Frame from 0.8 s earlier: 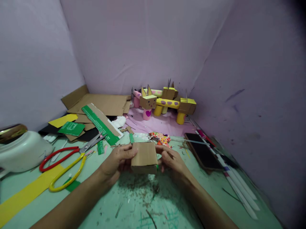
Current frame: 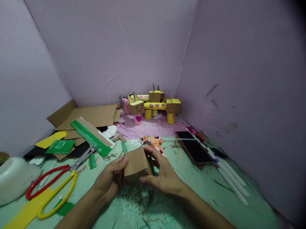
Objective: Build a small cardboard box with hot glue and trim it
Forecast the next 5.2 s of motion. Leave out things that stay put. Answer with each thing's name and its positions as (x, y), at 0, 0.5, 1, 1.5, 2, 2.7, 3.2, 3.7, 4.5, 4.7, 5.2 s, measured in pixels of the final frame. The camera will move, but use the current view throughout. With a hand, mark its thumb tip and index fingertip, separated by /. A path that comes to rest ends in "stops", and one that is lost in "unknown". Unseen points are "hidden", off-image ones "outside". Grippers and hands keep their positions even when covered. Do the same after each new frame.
small brown cardboard box: (138, 165) (137, 165) (136, 167) (138, 171) (136, 166) (137, 162) (134, 159) (133, 158) (129, 174) (137, 163) (135, 163)
left hand: (133, 159)/(135, 154) (130, 154)/(135, 154) (128, 154)/(133, 156) (132, 157)/(141, 158) (124, 149)/(134, 149) (136, 173)/(130, 147) (133, 168)/(126, 143) (129, 170)/(124, 146) (121, 180)/(140, 163) (124, 182)/(135, 150) (134, 176)/(128, 146)
right hand: (138, 181)/(140, 148) (139, 180)/(141, 145) (136, 184)/(140, 147) (130, 194)/(138, 148) (135, 182)/(142, 144) (138, 178)/(140, 151) (165, 145)/(165, 137) (158, 144)/(162, 149) (137, 190)/(134, 150) (138, 176)/(140, 148) (155, 153)/(154, 140)

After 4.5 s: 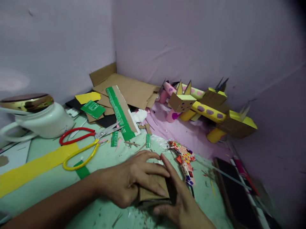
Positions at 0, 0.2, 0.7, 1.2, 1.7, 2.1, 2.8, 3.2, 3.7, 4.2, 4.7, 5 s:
small brown cardboard box: (154, 190) (163, 176) (157, 169) (158, 171) (162, 172) (161, 172) (162, 176) (163, 174) (164, 176) (164, 174) stops
colorful patterned hot glue gun: (184, 156) (184, 156) (184, 156) (190, 153) (209, 190) (196, 209) (197, 225) (187, 226) (184, 226) (183, 221) (187, 219) (191, 219)
left hand: (143, 192)/(179, 197) (142, 189)/(170, 164) (152, 181)/(156, 145) (149, 180)/(158, 146) (145, 184)/(158, 145) (149, 186)/(159, 146) (154, 186)/(158, 143) (159, 189)/(157, 144) (159, 193)/(159, 147) (157, 191)/(160, 147) stops
right hand: (157, 215)/(163, 157) (157, 188)/(169, 156) (187, 174)/(190, 156) (186, 161)/(188, 164) (192, 198)/(189, 188) (184, 219)/(184, 206) outside/(186, 210) (177, 228)/(173, 204) outside/(171, 206) outside/(170, 202) (177, 225)/(177, 198) (180, 225)/(182, 200)

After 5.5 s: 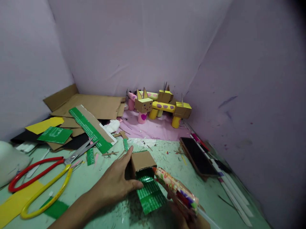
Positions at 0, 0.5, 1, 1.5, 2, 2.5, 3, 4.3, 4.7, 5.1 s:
small brown cardboard box: (143, 165) (143, 166) (143, 165) (143, 165) (143, 165) (143, 165) (142, 165) (145, 177) (145, 174) (144, 173)
colorful patterned hot glue gun: (176, 190) (171, 192) (176, 189) (178, 187) (177, 189) (173, 189) (181, 145) (155, 145) stops
left hand: (141, 180)/(134, 146) (140, 180)/(135, 147) (141, 180)/(134, 145) (140, 178)/(133, 145) (141, 179)/(134, 145) (142, 179)/(135, 145) (141, 178)/(136, 145) (137, 200)/(145, 162) (142, 193)/(146, 162) (140, 189)/(144, 164)
right hand: (168, 198)/(166, 181) (166, 202)/(163, 180) (171, 199)/(168, 182) (174, 199)/(169, 182) (172, 201)/(169, 183) (167, 200)/(163, 182) (180, 161)/(180, 165) (149, 208)/(150, 169) (151, 188)/(150, 169) (149, 184)/(150, 170)

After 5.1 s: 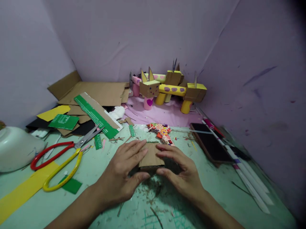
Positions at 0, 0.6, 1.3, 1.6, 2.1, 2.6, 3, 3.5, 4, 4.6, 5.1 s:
left hand: (146, 172)/(150, 149) (143, 167)/(150, 151) (143, 165)/(148, 151) (138, 170)/(149, 150) (136, 160)/(150, 155) (141, 169)/(150, 154) (141, 168)/(149, 155) (142, 165)/(146, 155) (145, 163)/(149, 156) stops
right hand: (156, 168)/(156, 155) (153, 172)/(156, 154) (157, 165)/(162, 155) (159, 165)/(164, 161) (158, 165)/(164, 163) (157, 166)/(162, 160) (159, 166)/(162, 159) (158, 166)/(161, 156) (157, 165)/(158, 154) stops

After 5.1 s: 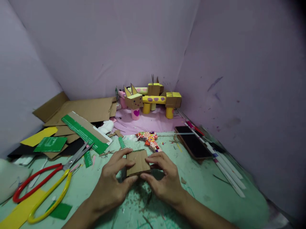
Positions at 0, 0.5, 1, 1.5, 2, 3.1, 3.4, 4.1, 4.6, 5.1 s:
small brown cardboard box: (138, 164) (135, 162) (140, 157) (137, 163) (134, 160) (142, 162) (140, 160) (135, 164) (134, 156) (135, 156)
left hand: (134, 172)/(134, 165) (131, 170)/(129, 157) (129, 172)/(130, 145) (129, 172)/(131, 147) (129, 171)/(131, 147) (138, 182)/(140, 150) (131, 166)/(133, 147) (128, 162)/(132, 149) (130, 163)/(124, 143) (132, 168)/(124, 143)
right hand: (142, 173)/(144, 161) (144, 171)/(150, 151) (136, 173)/(143, 137) (138, 172)/(138, 143) (144, 172)/(149, 137) (136, 177)/(145, 144) (132, 180)/(145, 146) (148, 173)/(146, 173) (141, 166)/(141, 152) (146, 166)/(145, 157)

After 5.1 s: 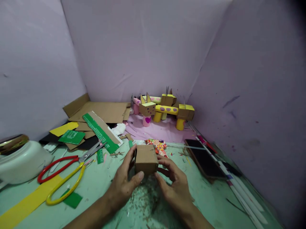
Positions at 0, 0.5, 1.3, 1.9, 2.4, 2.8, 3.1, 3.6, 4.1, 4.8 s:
small brown cardboard box: (146, 160) (150, 167) (148, 165) (148, 167) (145, 168) (140, 173) (140, 178) (139, 175) (146, 168) (147, 172)
left hand: (143, 171)/(135, 146) (143, 178)/(143, 152) (146, 178)/(151, 160) (145, 181)/(148, 161) (144, 165)/(141, 165) (140, 168)/(136, 162) (140, 176)/(142, 164) (140, 173)/(142, 162) (144, 189)/(145, 155) (145, 184)/(151, 163)
right hand: (156, 172)/(155, 162) (155, 176)/(158, 150) (149, 175)/(152, 159) (150, 179)/(155, 158) (152, 177)/(158, 177) (149, 186)/(152, 177) (154, 190)/(151, 183) (147, 189)/(151, 184) (155, 176)/(156, 167) (148, 181)/(148, 164)

